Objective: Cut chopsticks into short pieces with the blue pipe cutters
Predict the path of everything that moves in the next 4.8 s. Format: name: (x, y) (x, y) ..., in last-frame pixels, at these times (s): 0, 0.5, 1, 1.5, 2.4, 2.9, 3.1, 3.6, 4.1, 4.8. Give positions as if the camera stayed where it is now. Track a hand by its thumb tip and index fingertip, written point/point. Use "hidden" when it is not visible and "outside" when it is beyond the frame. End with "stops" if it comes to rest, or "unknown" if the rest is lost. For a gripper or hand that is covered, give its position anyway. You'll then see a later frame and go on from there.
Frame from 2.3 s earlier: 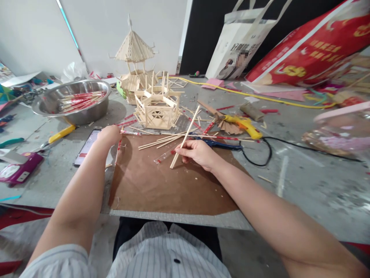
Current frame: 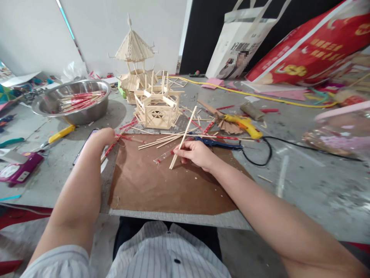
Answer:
blue pipe cutters: (217, 144) (217, 144) (217, 144) (217, 144) (217, 144) (217, 144) (217, 144) (217, 144) (217, 144) (207, 156)
pair of bare wooden chopsticks: (183, 137) (183, 138) (183, 138) (183, 138) (183, 138) (184, 137) (186, 135) (187, 135) (184, 133) (182, 128)
left hand: (118, 143)/(114, 142) (114, 138)/(107, 136) (128, 133)/(129, 138) (123, 130)/(120, 132) (120, 141)/(123, 140) (144, 139)/(148, 137) (168, 156)/(172, 157) (178, 163)/(174, 167) (178, 162)/(174, 167) (177, 158)/(177, 161)
right hand: (172, 152)/(174, 154) (172, 153)/(173, 154) (173, 153)/(174, 154) (172, 153)/(174, 154) (172, 153)/(174, 154) (172, 153)/(173, 154) (174, 153)/(173, 155) (174, 155)/(172, 156) (176, 156)/(172, 154) (203, 163)/(211, 136)

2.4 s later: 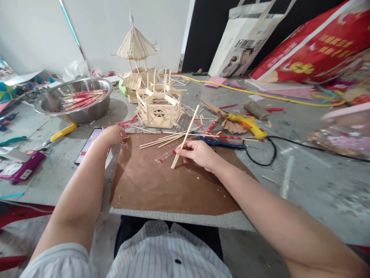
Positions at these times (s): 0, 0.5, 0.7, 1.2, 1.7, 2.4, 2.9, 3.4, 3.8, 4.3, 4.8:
blue pipe cutters: (220, 144) (220, 144) (220, 144) (220, 144) (220, 144) (209, 155) (215, 148) (239, 154) (210, 169) (202, 172) (202, 173)
pair of bare wooden chopsticks: (186, 137) (186, 136) (189, 134) (190, 134) (186, 132) (184, 127) (174, 129) (176, 137) (182, 148) (184, 151) (184, 152)
left hand: (122, 140)/(124, 139) (145, 138)/(149, 136) (170, 155)/(174, 156) (180, 162)/(175, 166) (180, 161)/(176, 167) (179, 157)/(179, 161) (175, 152)/(172, 159) (175, 157)/(172, 163) (177, 168)/(174, 173) (176, 171)/(172, 176) (177, 173)/(173, 177)
right hand: (174, 152)/(176, 153) (174, 152)/(175, 153) (176, 152)/(175, 154) (176, 155)/(174, 155) (178, 155)/(174, 153) (205, 162)/(214, 135) (225, 159)/(221, 143) (248, 169)/(248, 170) (222, 183)/(224, 183) (213, 185)/(215, 187) (211, 185)/(213, 186)

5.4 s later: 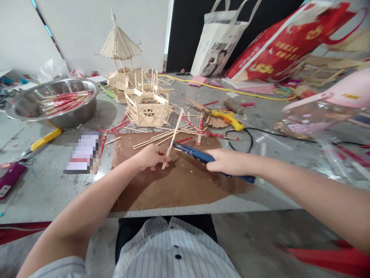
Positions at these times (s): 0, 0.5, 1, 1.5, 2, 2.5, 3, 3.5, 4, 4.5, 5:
blue pipe cutters: (201, 156) (213, 155) (206, 158) (198, 155) (205, 161) (199, 173) (197, 173) (196, 173) (191, 171) stops
pair of bare wooden chopsticks: (173, 138) (158, 127) (173, 126) (168, 123) (174, 143) (177, 155) (178, 156) (177, 157) (176, 155) stops
left hand: (173, 159)/(170, 163) (168, 150)/(165, 155) (169, 152)/(167, 157) (169, 149)/(166, 156) (170, 164)/(167, 169) (169, 176)/(166, 179) stops
right hand: (210, 167)/(207, 167) (217, 165)/(207, 158) (213, 168)/(202, 158) (208, 165)/(204, 152) (216, 174)/(209, 172) (209, 186)/(208, 185) (206, 185)/(205, 185) (206, 185)/(204, 184) (188, 180)/(199, 185) (187, 179)/(196, 183) (188, 178)/(196, 182)

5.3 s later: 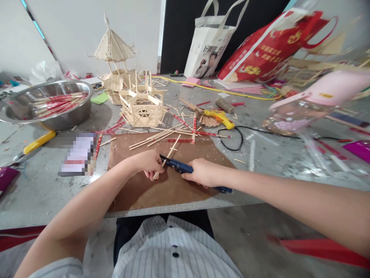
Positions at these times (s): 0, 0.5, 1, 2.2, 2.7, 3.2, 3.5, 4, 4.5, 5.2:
blue pipe cutters: (184, 168) (184, 167) (183, 168) (186, 168) (187, 145) (189, 143) (190, 143) (189, 139) (188, 140) (193, 137)
left hand: (162, 173)/(159, 176) (163, 173)/(158, 176) (162, 172)/(158, 177) (155, 163)/(152, 168) (111, 141)/(110, 140) unknown
right hand: (182, 176)/(190, 180) (182, 176)/(190, 179) (179, 176)/(190, 180) (184, 153)/(191, 177) (190, 136)/(179, 160) (195, 135)/(178, 157) (194, 134)/(180, 154) (190, 136)/(178, 143) (187, 138)/(175, 144) (191, 142)/(176, 140)

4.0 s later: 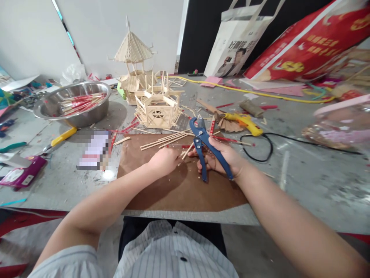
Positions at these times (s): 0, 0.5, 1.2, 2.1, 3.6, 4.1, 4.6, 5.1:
blue pipe cutters: (205, 143) (204, 144) (209, 141) (216, 138) (219, 140) (214, 175) (203, 176) (202, 176)
pair of bare wooden chopsticks: (188, 151) (186, 154) (179, 160) (177, 143) (176, 150) (178, 165) stops
left hand: (181, 160)/(180, 161) (177, 162)/(177, 164) (185, 163)/(179, 170) (180, 152)/(180, 154) (179, 159)/(176, 164) (178, 175)/(174, 178) stops
right hand: (207, 140)/(192, 147) (203, 142)/(188, 148) (207, 146)/(190, 143) (214, 150)/(198, 144) (211, 153)/(209, 151) (220, 190)/(219, 187) (210, 190)/(210, 191) (209, 188)/(213, 194)

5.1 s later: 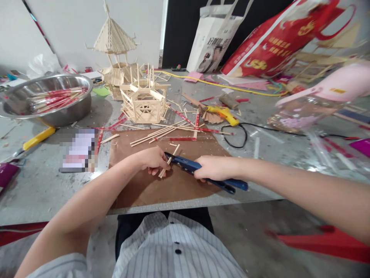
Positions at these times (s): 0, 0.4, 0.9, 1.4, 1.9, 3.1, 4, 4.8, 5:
blue pipe cutters: (192, 167) (190, 166) (189, 165) (189, 165) (189, 164) (197, 131) stops
pair of bare wooden chopsticks: (169, 161) (170, 160) (168, 160) (168, 159) (168, 159) (135, 132) hidden hidden hidden
left hand: (171, 170)/(167, 173) (171, 169)/(167, 172) (170, 168)/(167, 172) (170, 168)/(166, 172) (170, 168)/(165, 172) (139, 132)/(137, 135) (109, 139)/(109, 140) (142, 134)/(138, 141) (154, 139)/(153, 145)
right hand: (199, 177)/(203, 182) (196, 178)/(201, 182) (190, 176)/(197, 180) (189, 175)/(194, 178) (188, 174)/(195, 178) (195, 132)/(185, 134) (193, 134)/(184, 135) stops

